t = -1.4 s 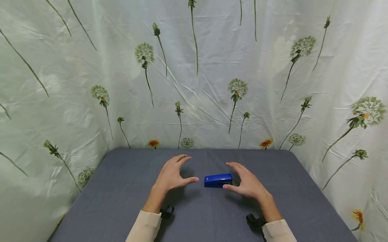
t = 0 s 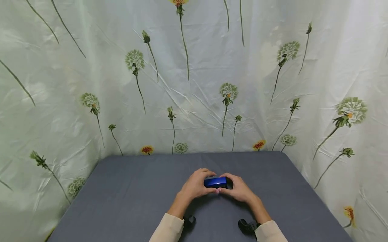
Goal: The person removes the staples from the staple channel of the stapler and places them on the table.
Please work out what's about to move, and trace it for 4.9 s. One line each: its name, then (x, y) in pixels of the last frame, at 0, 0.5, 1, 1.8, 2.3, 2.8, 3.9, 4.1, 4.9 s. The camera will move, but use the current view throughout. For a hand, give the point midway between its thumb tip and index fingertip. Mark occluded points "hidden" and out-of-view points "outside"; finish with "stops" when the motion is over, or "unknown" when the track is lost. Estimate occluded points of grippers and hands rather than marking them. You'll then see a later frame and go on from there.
blue stapler: (216, 182) (218, 181) (219, 182) (218, 181) (214, 182) (212, 184) (207, 185) stops
left hand: (216, 184) (220, 184) (219, 183) (217, 181) (212, 177) (208, 177) (201, 175) (201, 175) (196, 175)

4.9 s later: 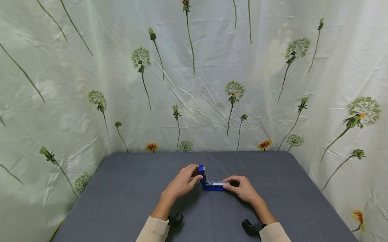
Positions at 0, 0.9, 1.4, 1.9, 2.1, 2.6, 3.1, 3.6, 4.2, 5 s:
left hand: (201, 174) (190, 179) (187, 182) (186, 183) (186, 183) (193, 171) (209, 180) (211, 186) stops

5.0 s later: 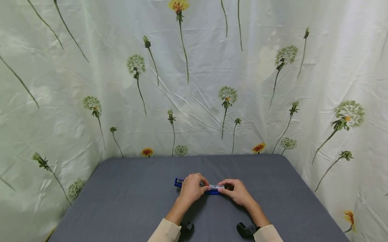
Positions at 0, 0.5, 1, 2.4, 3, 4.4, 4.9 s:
silver staple strip: (212, 187) (212, 186) (212, 186) (205, 183) (198, 180) (178, 176) (171, 176)
left hand: (208, 189) (211, 187) (210, 188) (203, 186) (196, 183) (174, 178) (168, 178)

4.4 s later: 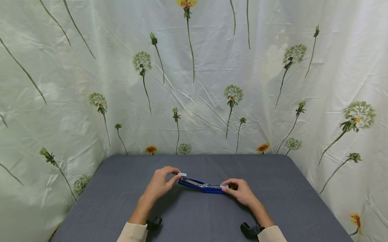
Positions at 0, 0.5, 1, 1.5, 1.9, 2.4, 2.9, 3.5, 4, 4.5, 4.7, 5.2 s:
silver staple strip: (182, 174) (176, 174) (170, 177) (169, 180) (169, 184) (169, 187) stops
left hand: (179, 177) (172, 177) (166, 179) (165, 182) (165, 186) (165, 189) (165, 189) (165, 189) (170, 182) (183, 173) (189, 173) (201, 176)

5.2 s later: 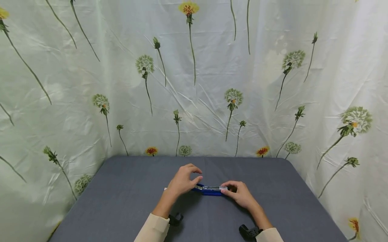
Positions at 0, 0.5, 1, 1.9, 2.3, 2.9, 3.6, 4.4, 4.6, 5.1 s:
silver staple strip: (224, 188) (224, 188) (224, 188) (224, 188) (223, 188) (224, 187) (225, 187) (221, 185) (218, 183) (207, 178)
left hand: (201, 177) (209, 183) (217, 189) (219, 190) (218, 191) (220, 189) (222, 187) (218, 185) (215, 184) (205, 179)

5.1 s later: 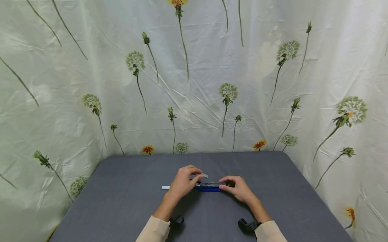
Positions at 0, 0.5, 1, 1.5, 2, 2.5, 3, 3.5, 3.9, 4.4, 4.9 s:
silver staple strip: (204, 175) (194, 174) (183, 172) (170, 172) (162, 174) (153, 177) (155, 182) (155, 185) stops
left hand: (202, 177) (191, 176) (178, 174) (165, 174) (156, 176) (147, 179) (150, 183) (150, 185) (150, 187) (149, 189) (149, 190)

